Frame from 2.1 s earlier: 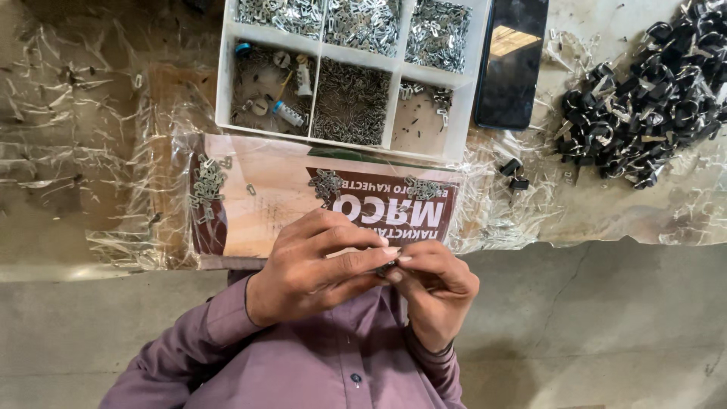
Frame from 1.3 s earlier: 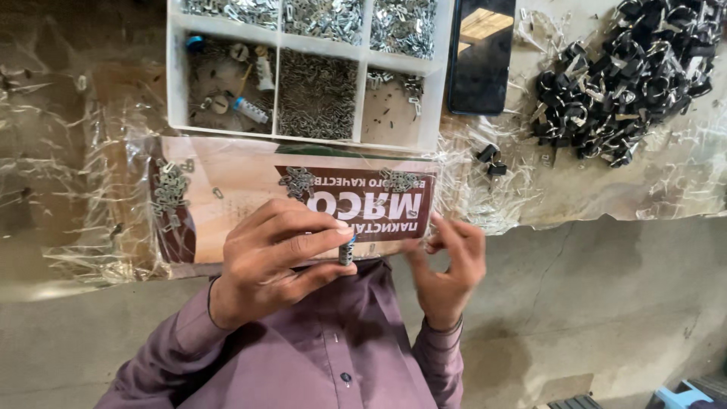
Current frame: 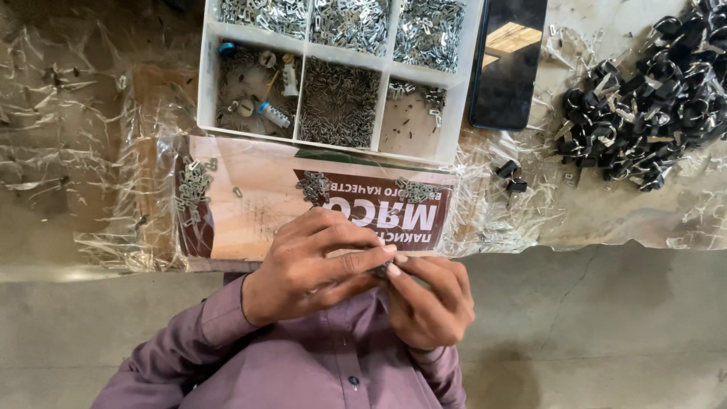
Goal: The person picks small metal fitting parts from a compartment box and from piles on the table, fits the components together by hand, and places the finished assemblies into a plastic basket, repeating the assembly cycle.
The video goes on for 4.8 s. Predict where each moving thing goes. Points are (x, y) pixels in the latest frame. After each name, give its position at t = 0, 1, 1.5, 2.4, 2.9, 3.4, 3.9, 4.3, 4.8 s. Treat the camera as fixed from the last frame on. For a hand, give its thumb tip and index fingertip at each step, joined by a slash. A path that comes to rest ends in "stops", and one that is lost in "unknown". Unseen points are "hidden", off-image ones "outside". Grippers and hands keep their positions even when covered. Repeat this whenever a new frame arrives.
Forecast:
grey lock cylinder with blue cap: (383, 268) (368, 258) (384, 277) (373, 263) (269, 236) (230, 244) (324, 280) (331, 267) (336, 270)
left hand: (375, 279)/(388, 252) (366, 279)/(368, 237) (378, 301)/(382, 259) (364, 275)/(377, 245) (278, 258)/(251, 217) (246, 264)/(208, 227) (318, 303)/(316, 257) (332, 290)/(323, 248) (333, 285)/(334, 251)
right hand: (397, 269)/(397, 266) (381, 278)/(388, 266) (407, 263)/(413, 256) (385, 269)/(392, 259) (301, 266)/(300, 245) (306, 281)/(285, 261) (341, 305)/(340, 293) (357, 274)/(368, 269) (360, 287)/(368, 267)

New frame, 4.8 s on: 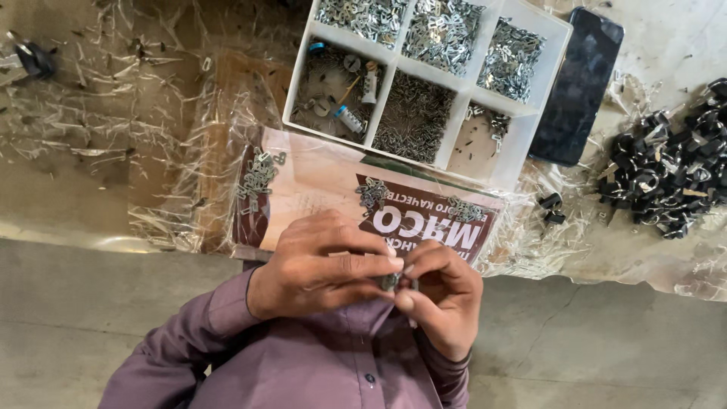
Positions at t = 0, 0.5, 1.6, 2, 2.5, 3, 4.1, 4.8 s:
grey lock cylinder with blue cap: (390, 279) (358, 246) (388, 262) (396, 262) hidden hidden (412, 239) (378, 287)
pair of black-headed keys: (551, 209) (551, 209) (551, 209) (551, 209) (551, 209) (550, 243) (439, 241) (425, 276)
left hand: (381, 293)/(394, 262) (361, 271)/(354, 225) (381, 281)/(381, 241) (389, 284)/(394, 243) (373, 256)/(395, 240) (404, 243)/(421, 227) (409, 248)/(406, 224) (324, 182)/(336, 161)
right hand: (400, 297)/(412, 278) (358, 269)/(388, 216) (398, 272)/(404, 267) (404, 270)/(414, 247) (490, 231)/(503, 229) (552, 241)/(562, 235) (430, 250)/(445, 232) (416, 291)/(412, 283)

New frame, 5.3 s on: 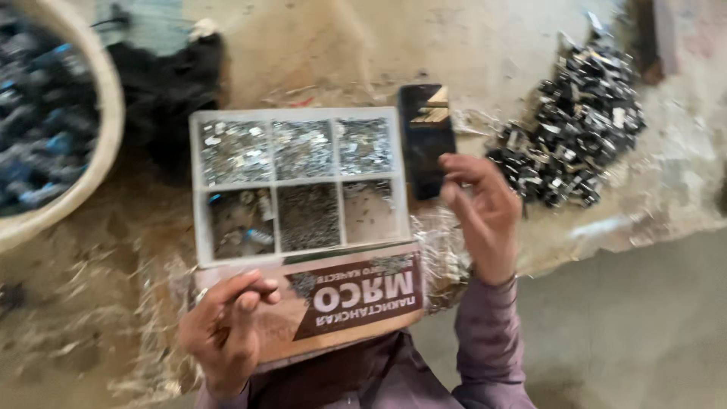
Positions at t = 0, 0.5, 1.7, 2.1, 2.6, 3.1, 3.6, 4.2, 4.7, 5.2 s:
grey lock cylinder with blue cap: (258, 237) (258, 237) hidden (309, 241) (284, 204) (294, 211) (300, 219) (288, 212) (279, 207) (279, 207)
pair of black-headed keys: hidden (536, 129) (462, 230) stops
left hand: (251, 294)/(252, 274) (253, 282)/(254, 267) (309, 282)/(319, 263) (305, 254)/(291, 223) (295, 221)/(273, 189) (303, 226)/(278, 199) (301, 228)/(287, 204) (295, 236)/(299, 209) (285, 222)/(265, 193) (285, 220)/(265, 191)
right hand: (444, 186)/(449, 166) (520, 119)/(529, 120) (344, 278)/(351, 253) (328, 273)/(327, 252) (321, 193)/(317, 181) (327, 214)/(318, 201) (326, 217)/(324, 185) (329, 218)/(328, 189) (329, 199)/(330, 192) (315, 185)/(309, 172)

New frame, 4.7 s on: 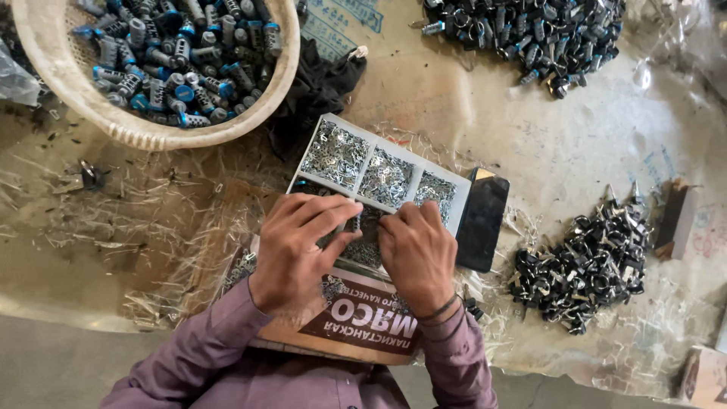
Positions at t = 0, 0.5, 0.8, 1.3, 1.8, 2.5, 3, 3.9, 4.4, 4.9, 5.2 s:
grey lock cylinder with blue cap: (353, 222) (353, 222) (358, 226) (355, 223) (352, 220) (356, 225) (357, 229) (359, 237) (355, 236) (348, 229) (347, 227)
left hand: (352, 236)/(354, 208) (353, 235)/(355, 206) (356, 237)/(359, 211) (346, 239)/(364, 217) (350, 237)/(353, 207) (352, 239)/(355, 210) (355, 242)/(362, 221) (356, 248)/(364, 220) (354, 250)/(360, 218) (353, 242)/(354, 212) (349, 240)/(350, 208)
right hand: (381, 229)/(384, 225) (388, 218)/(390, 207) (371, 231)/(371, 221) (373, 236)/(375, 227) (362, 229)/(368, 224) (374, 238)/(373, 233) (370, 241)/(371, 232) (372, 236)/(373, 229) (375, 238)/(373, 233) (377, 223)/(388, 212) (370, 215)/(372, 206)

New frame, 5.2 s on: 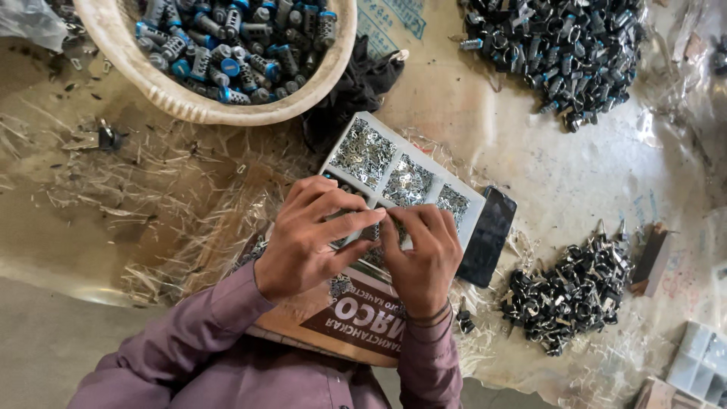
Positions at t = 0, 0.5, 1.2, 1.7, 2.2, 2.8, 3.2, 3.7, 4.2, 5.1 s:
grey lock cylinder with blue cap: (370, 231) (371, 232) (372, 231) (377, 260) (365, 308) (197, 304) (288, 331) (325, 364) (341, 358) (341, 354)
left hand: (369, 243)/(378, 213) (375, 246)/(380, 216) (369, 245)/(379, 220) (367, 275)/(382, 247) (363, 330)/(374, 291) (215, 315)/(187, 281) (283, 343)/(290, 314) (317, 380)/(333, 342) (331, 367)/(346, 340) (328, 362)/(346, 339)
right hand: (387, 220)/(391, 212) (398, 236)/(392, 239) (377, 241)/(383, 234) (382, 266)/(397, 246) (421, 348)/(417, 333) (235, 307)/(276, 247) (297, 364)/(306, 350) (327, 382)/(337, 373) (349, 357)/(357, 353) (342, 362)/(351, 338)

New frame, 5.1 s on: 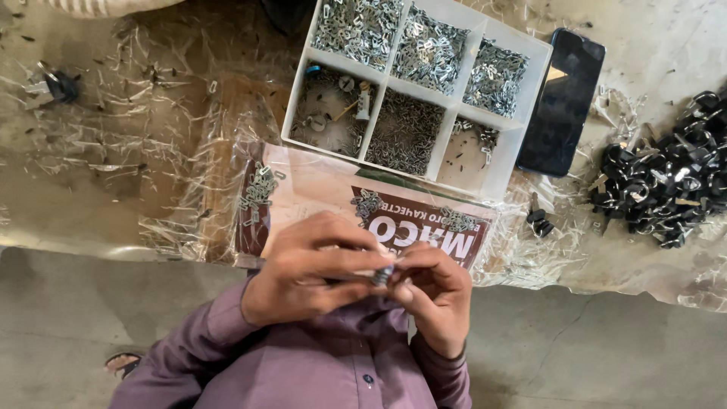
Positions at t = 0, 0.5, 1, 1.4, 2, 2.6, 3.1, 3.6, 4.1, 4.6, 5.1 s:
grey lock cylinder with blue cap: (383, 275) (267, 215) (256, 219) (343, 252) (266, 213) (316, 220) (298, 214) (371, 254) (411, 280) stops
left hand: (371, 285)/(383, 257) (280, 227)/(253, 192) (275, 234)/(244, 198) (340, 266)/(339, 233) (285, 229)/(257, 195) (327, 238)/(308, 199) (308, 229)/(288, 194) (371, 270)/(370, 234) (398, 293)/(414, 261) (395, 294)/(421, 265) (401, 297)/(421, 265)
right hand: (392, 284)/(398, 257) (311, 256)/(322, 217) (311, 280)/(315, 239) (370, 268)/(381, 266) (362, 267)/(374, 256) (333, 279)/(358, 233) (341, 269)/(368, 228) (388, 307)/(391, 305) (419, 284)/(429, 276) (418, 276)/(428, 272) (426, 284)/(441, 285)

